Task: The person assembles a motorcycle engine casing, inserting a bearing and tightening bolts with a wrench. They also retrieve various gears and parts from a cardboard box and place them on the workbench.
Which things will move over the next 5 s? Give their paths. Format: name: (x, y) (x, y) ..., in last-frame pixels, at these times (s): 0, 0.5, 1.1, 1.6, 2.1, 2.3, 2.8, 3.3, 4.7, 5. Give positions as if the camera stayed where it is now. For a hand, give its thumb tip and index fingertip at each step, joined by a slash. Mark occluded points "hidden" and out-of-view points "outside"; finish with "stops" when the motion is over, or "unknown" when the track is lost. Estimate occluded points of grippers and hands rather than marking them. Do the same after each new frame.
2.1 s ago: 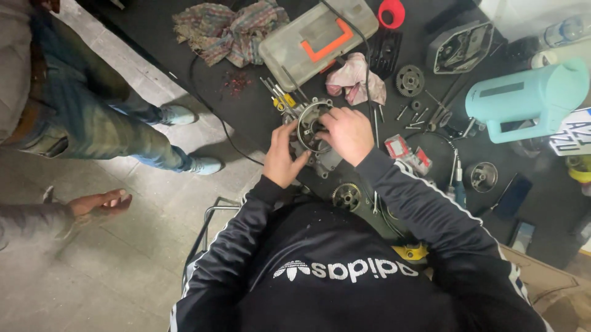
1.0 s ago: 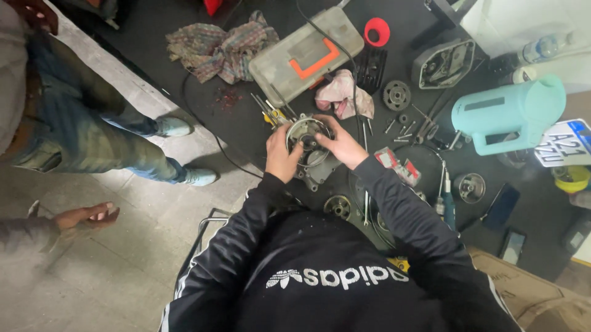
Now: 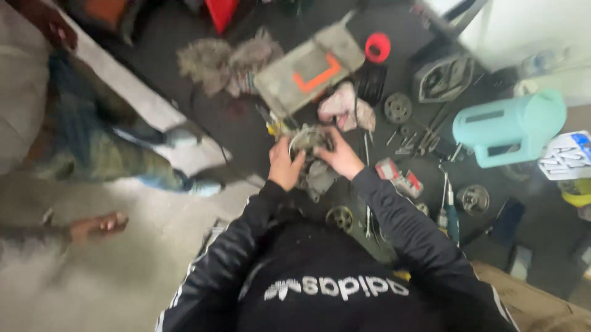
right hand: (315, 151)/(318, 130) (309, 157)/(317, 126) (318, 152)/(318, 125) (317, 148)/(320, 130) (316, 148)/(321, 131) (315, 148)/(321, 132) (318, 144)/(327, 128) (310, 146)/(304, 121) (308, 153)/(306, 130) (307, 152)/(305, 130)

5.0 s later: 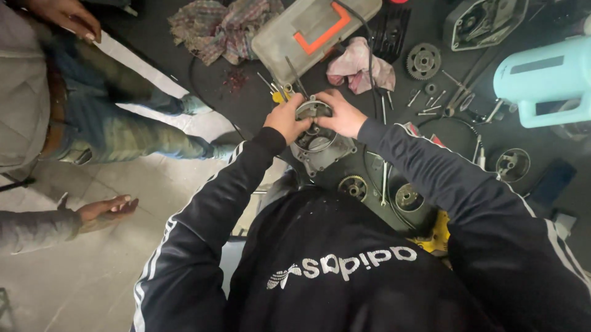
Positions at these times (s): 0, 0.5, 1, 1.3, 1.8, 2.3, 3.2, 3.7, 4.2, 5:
grey engine casing with round housing: (319, 138) (319, 135) (319, 129) (316, 130) (338, 129) stops
plastic packet with red and white label: (412, 137) (412, 137) (412, 137) (412, 137) (412, 137) (412, 137) (488, 156) (500, 147) stops
left hand: (311, 121)/(303, 102) (308, 124)/(302, 101) (315, 129)/(300, 100) (314, 127)/(296, 97) (234, 177)/(237, 167) (257, 198)/(260, 213) (277, 208)/(274, 204) (292, 206)/(290, 198) (271, 198)/(269, 195) (262, 188)/(259, 184)
right hand: (317, 123)/(315, 98) (321, 125)/(318, 93) (320, 126)/(319, 93) (316, 125)/(319, 91) (376, 208)/(380, 204) (438, 170)/(442, 165) (478, 164)/(491, 159) (426, 153)/(435, 142) (418, 80)/(449, 54) (403, 86)/(434, 68)

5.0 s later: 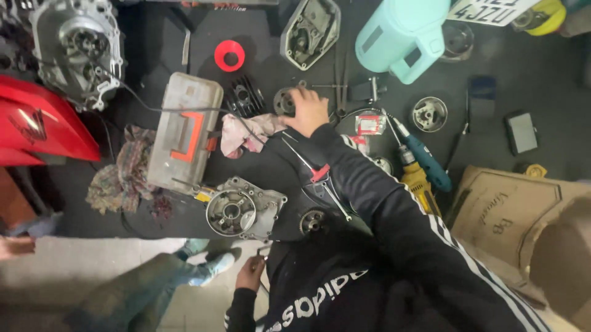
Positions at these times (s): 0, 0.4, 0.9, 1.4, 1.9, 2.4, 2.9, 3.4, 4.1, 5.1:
stator with copper coils: hidden hidden hidden hidden hidden outside (440, 179) (356, 148) (393, 156) (393, 156)
left hand: (263, 262)/(261, 258) (291, 252)/(294, 239) (504, 307)/(527, 281) (559, 304)/(570, 289) (580, 314)/outside outside (417, 186)/(397, 150) (339, 155)/(330, 131) (398, 182)/(391, 174) (465, 241)/(487, 256)
right hand: (283, 122)/(292, 92) (331, 212)/(328, 206) outside outside (508, 203)/(507, 190) outside (590, 251)/outside (479, 181)/(479, 184) (464, 187)/(464, 175) (571, 295)/(583, 286)

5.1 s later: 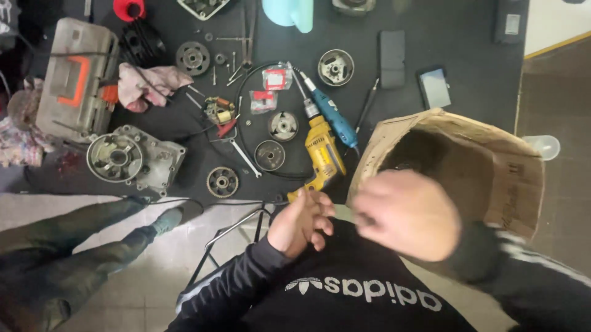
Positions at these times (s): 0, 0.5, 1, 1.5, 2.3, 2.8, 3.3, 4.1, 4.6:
rusty round metal drum: hidden hidden hidden hidden hidden (414, 99) (325, 45) (345, 28) (361, 14)
silver piston: hidden hidden hidden hidden hidden hidden (397, 28) (395, 29) (297, 61)
left hand: (299, 184)/(326, 198) (221, 140)/(218, 142) (235, 132)/(229, 131) (239, 143)/(235, 140) (240, 145)/(237, 142) (311, 100)/(341, 43) (320, 29)/(327, 29) (364, 36)/(369, 6) (307, 75)/(296, 50)
right hand: (358, 220)/(368, 209) (416, 167)/(419, 161) (389, 154)/(381, 144) (398, 149)/(382, 128) (393, 142)/(386, 133) (402, 107)/(417, 55) (386, 45)/(399, 13) (385, 44)/(395, 16) (412, 51)/(408, 27)

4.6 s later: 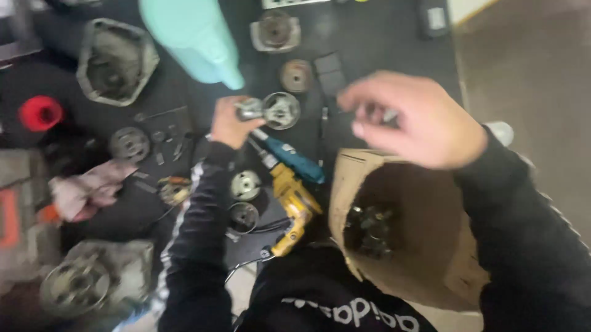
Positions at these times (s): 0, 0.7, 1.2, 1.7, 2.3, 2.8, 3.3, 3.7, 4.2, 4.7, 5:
silver piston: (249, 110) (230, 109) (229, 96) stops
large silver toothed gear: hidden hidden hidden hidden (378, 206) (267, 280) (257, 259) (260, 254) (262, 249) (272, 245) (257, 237)
grey metal carburetor: (374, 236) (374, 236) (374, 236) (374, 236) (374, 236) (376, 226) (378, 218) (394, 195) (437, 212) (407, 193) (481, 224)
left hand: (262, 122)/(245, 101) (239, 127)/(221, 108) (229, 181)/(219, 171) (265, 236)/(305, 231) (244, 247)/(263, 258) (276, 255)/(287, 242) (263, 245)/(266, 223) (277, 242)/(278, 223) (282, 239)/(282, 224) (289, 233)/(293, 221) (255, 218)/(273, 211)
right hand: (359, 122)/(348, 97) (372, 156)/(374, 149) (359, 155)/(361, 151) (375, 223)/(375, 195) (411, 204)/(405, 198) (402, 249)/(380, 205) (395, 232)/(367, 205) (414, 217)/(395, 184) (455, 233)/(436, 192) (424, 216)/(414, 190) (505, 252)/(478, 208)

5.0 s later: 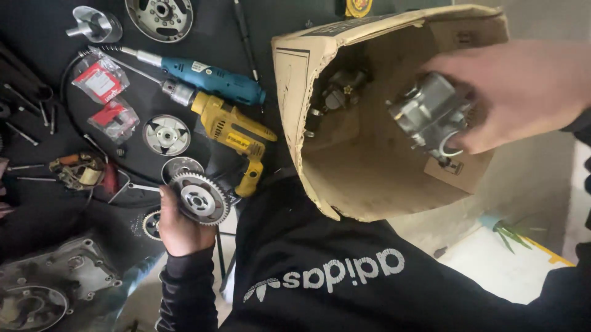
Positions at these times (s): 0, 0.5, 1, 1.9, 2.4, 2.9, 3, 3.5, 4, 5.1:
plastic packet with red and white label: (100, 80) (100, 80) (100, 80) (100, 80) (100, 80) (100, 80) (100, 80) (78, 95) (407, 43) hidden
large silver toothed gear: (199, 198) (216, 166) (240, 180) (229, 149) (229, 149) (229, 149) (229, 149) (229, 149) (229, 149) (227, 144)
left hand: (162, 189)/(187, 173) (183, 184)/(196, 174) (217, 193)/(215, 187) (196, 282)/(227, 245) (182, 287)/(201, 254) (147, 284)/(152, 272) (145, 285)/(150, 273) (136, 284)/(141, 272) (173, 251)/(173, 239) (195, 267)/(194, 259)
right hand: (464, 144)/(431, 92) (360, 139)/(357, 127) (419, 180)/(401, 127) (257, 326)/(237, 317) (210, 270)/(201, 259) (133, 172)/(127, 162) (116, 142)/(109, 132) (79, 102)/(62, 90) (486, 97)/(503, 87) (223, 185)/(205, 158)

